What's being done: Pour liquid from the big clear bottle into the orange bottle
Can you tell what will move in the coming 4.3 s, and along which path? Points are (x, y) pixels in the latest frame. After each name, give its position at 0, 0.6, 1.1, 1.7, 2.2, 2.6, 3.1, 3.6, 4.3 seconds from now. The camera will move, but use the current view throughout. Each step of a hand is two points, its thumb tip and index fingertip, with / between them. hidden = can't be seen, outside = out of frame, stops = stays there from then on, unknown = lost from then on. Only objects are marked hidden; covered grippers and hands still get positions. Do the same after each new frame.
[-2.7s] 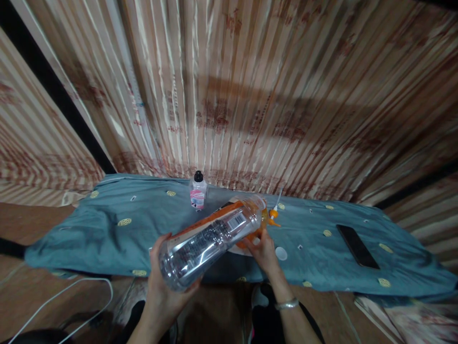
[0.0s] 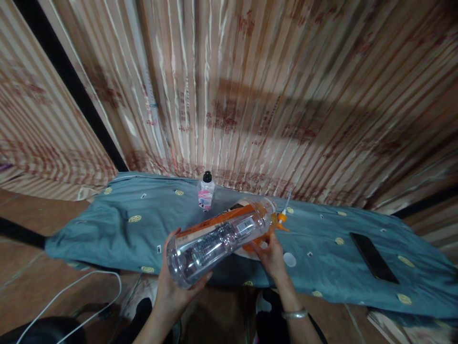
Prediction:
left hand: (204, 261)/(177, 230) (210, 267)/(179, 236) (210, 267)/(178, 235) (210, 266)/(182, 240) (210, 265)/(182, 236) (209, 265)/(179, 234) stops

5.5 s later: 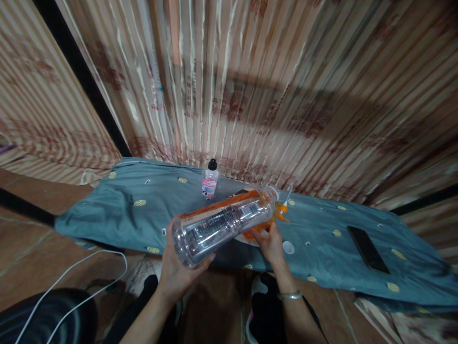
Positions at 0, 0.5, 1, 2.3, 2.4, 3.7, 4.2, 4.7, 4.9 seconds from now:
right hand: (248, 224)/(258, 221) (248, 224)/(259, 221) (248, 224)/(259, 222) (249, 225)/(266, 212) (248, 225)/(265, 213) (280, 213)/(277, 227) (269, 220)/(270, 206) (245, 225)/(256, 217) (244, 224)/(255, 220)

